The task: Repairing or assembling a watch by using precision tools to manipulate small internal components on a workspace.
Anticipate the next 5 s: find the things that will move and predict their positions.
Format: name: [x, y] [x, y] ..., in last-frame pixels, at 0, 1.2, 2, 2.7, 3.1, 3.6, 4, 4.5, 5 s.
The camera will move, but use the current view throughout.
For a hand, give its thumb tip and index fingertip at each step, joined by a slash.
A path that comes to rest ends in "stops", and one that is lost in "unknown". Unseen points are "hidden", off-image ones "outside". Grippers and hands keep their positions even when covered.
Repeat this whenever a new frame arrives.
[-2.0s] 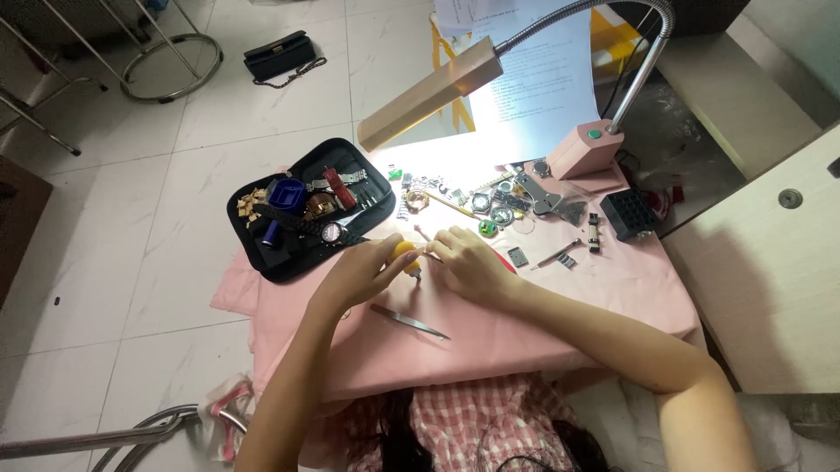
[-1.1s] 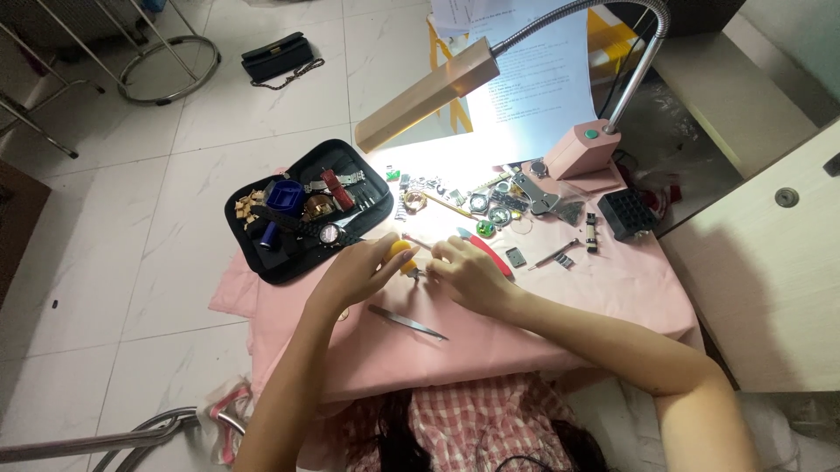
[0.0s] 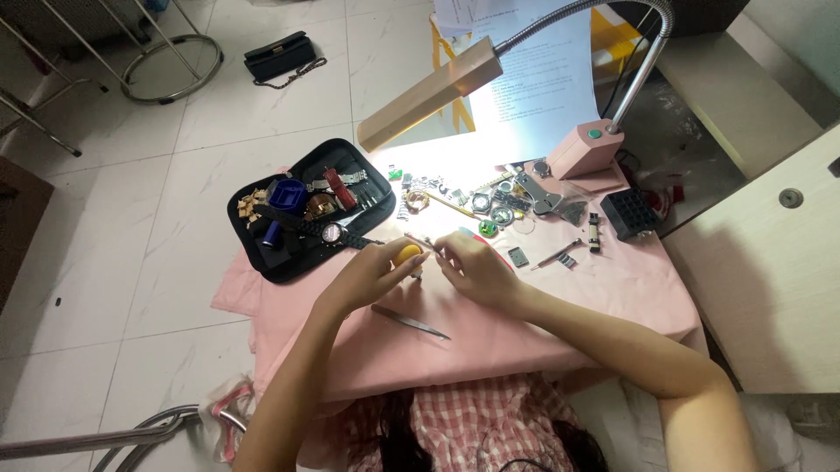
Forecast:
left hand: [424, 257]/[425, 252] [411, 248]/[420, 252] [413, 251]/[431, 242] [432, 277]/[444, 238] [422, 268]/[442, 238] [422, 271]/[434, 243] [419, 264]/[429, 251] [410, 275]/[428, 255] [418, 283]/[433, 253]
right hand: [438, 261]/[433, 250] [425, 279]/[414, 271] [418, 272]/[423, 269] [420, 273]/[426, 269] [425, 274]/[434, 274] [428, 275]/[432, 276] [417, 273]/[425, 272] [428, 274]/[428, 276] [434, 275]/[429, 275]

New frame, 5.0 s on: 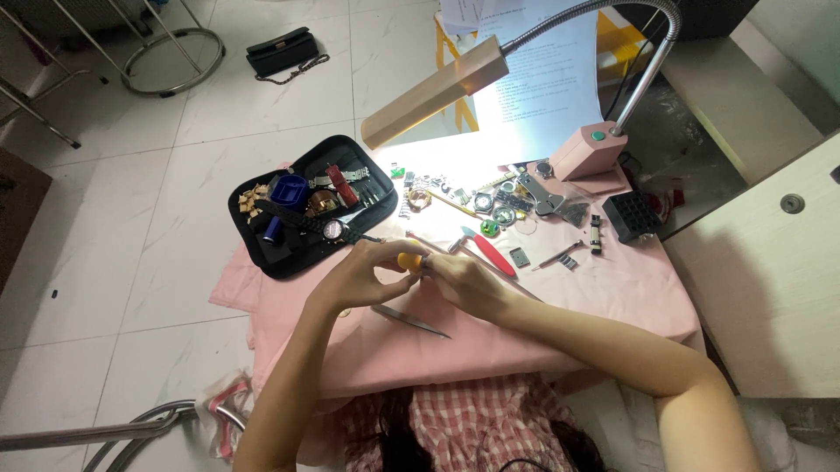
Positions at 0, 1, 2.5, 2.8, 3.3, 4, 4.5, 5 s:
yellow-handled case opener: [409, 262] [420, 245] [412, 251] [412, 253] [409, 251] [409, 251] [404, 255] [396, 265]
small metal watch part: [425, 262] [426, 254] [432, 247] [432, 243] [428, 251] [426, 253] [424, 260] [424, 261]
left hand: [420, 281]/[435, 252] [426, 271]/[428, 251] [417, 256]/[421, 232] [415, 252]/[412, 226] [414, 255]/[410, 227] [415, 256]/[411, 230] [410, 259]/[411, 236] [407, 270]/[403, 253]

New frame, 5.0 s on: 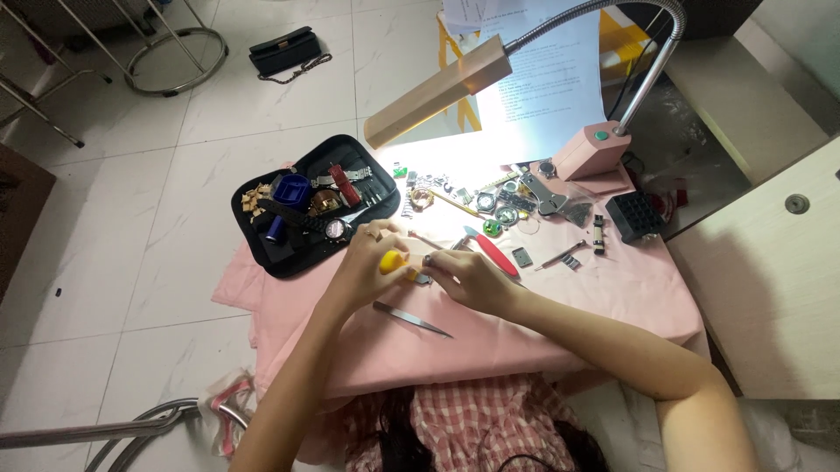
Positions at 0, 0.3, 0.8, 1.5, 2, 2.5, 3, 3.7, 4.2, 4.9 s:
yellow-handled case opener: [399, 265] [413, 271] [424, 278] stops
small metal hammer: [463, 244] [463, 244] [463, 244] [463, 244] [463, 244] [489, 267] [490, 264] [481, 281] [480, 285] [466, 287]
left hand: [410, 269]/[406, 253] [422, 271]/[430, 238] [427, 269]/[429, 236] [432, 268]/[432, 236] [431, 268]/[430, 235] [431, 267]/[430, 235] [430, 265]/[429, 235] [432, 268]/[429, 234] stops
right hand: [423, 271]/[429, 271] [427, 273]/[432, 273] [470, 319]/[469, 287] [525, 285]/[518, 274] [524, 270]/[519, 259] [524, 295]/[510, 275] [520, 288]/[512, 285] [513, 294]/[508, 301] [508, 299]/[502, 305] [496, 298]/[492, 299]

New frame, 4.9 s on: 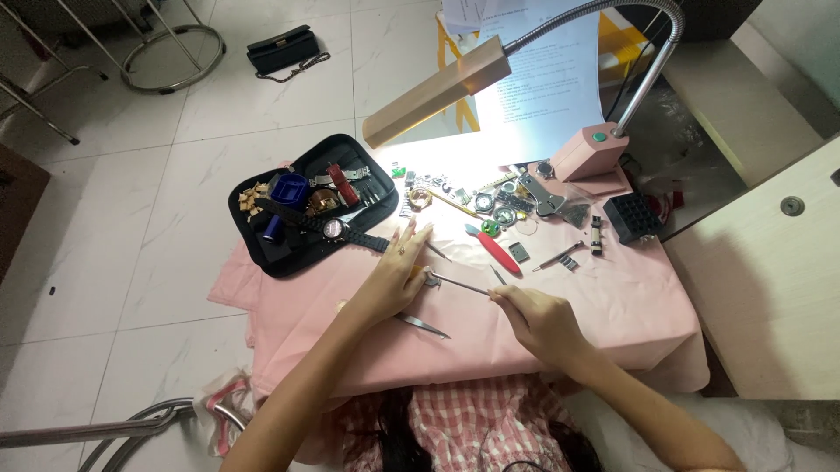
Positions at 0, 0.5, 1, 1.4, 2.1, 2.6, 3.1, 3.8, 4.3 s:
small metal hammer: [467, 287] [441, 272] [438, 273] [454, 266] [519, 273] stops
left hand: [426, 271]/[431, 230] [424, 270]/[427, 223] [424, 269]/[427, 223] [421, 270]/[429, 225] [431, 266]/[438, 226] [430, 265]/[438, 230] [425, 256]/[432, 226] [414, 254]/[420, 232] [414, 252]/[417, 228]
right hand: [496, 298]/[493, 299] [468, 280]/[478, 278] [465, 281]/[476, 279] [492, 272]/[494, 270] [609, 310]/[617, 290] [618, 291]/[614, 277] [596, 276]/[588, 255] [596, 307]/[613, 307] [618, 302]/[629, 305]

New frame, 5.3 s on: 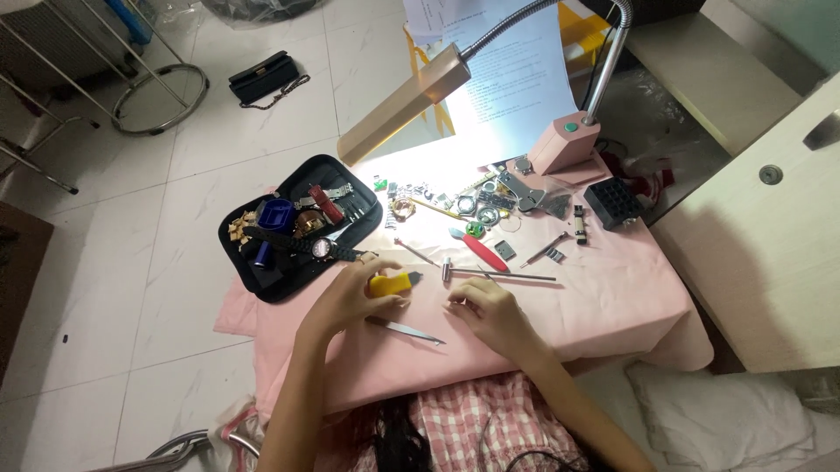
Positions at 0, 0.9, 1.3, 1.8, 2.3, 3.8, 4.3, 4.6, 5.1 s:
yellow-handled case opener: [392, 283] [417, 291] [419, 293] [419, 292] [420, 298] [420, 296] stops
left hand: [399, 303]/[402, 270] [421, 307]/[428, 282] [422, 306]/[429, 282] [423, 306]/[429, 281] [427, 311]/[431, 287] [426, 308]/[436, 288] [424, 305]/[434, 280] [425, 302]/[433, 285] [425, 304]/[430, 279]
right hand: [448, 305]/[448, 301] [454, 301]/[452, 292] [456, 302]/[454, 293] [456, 303]/[457, 292] [450, 308]/[448, 292] [443, 309]/[441, 282] [447, 310]/[442, 280] [474, 294]/[475, 273] [515, 289]/[525, 272]

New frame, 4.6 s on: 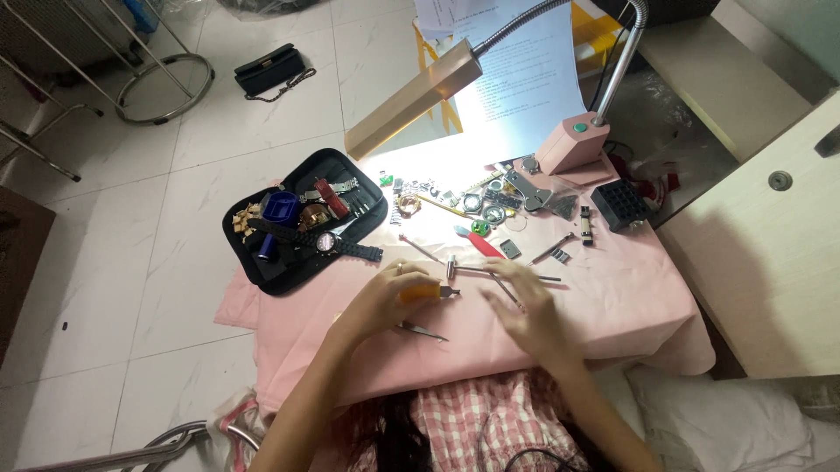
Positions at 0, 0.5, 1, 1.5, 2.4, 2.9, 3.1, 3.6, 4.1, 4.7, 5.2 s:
thin metal precision screwdriver: [505, 288] [505, 288] [509, 299] [489, 324] [484, 304] [483, 306] [483, 306] [483, 305] [476, 307] [465, 306] [463, 310]
right hand: [480, 294]/[481, 273] [521, 290]/[531, 274] [514, 316]/[515, 307] [514, 364]/[503, 341] [495, 319]/[488, 306] [493, 319]/[489, 310] [492, 319]/[489, 311] [489, 316]/[489, 309] [479, 321]/[481, 311] [466, 335]/[467, 319] [460, 338]/[460, 314]

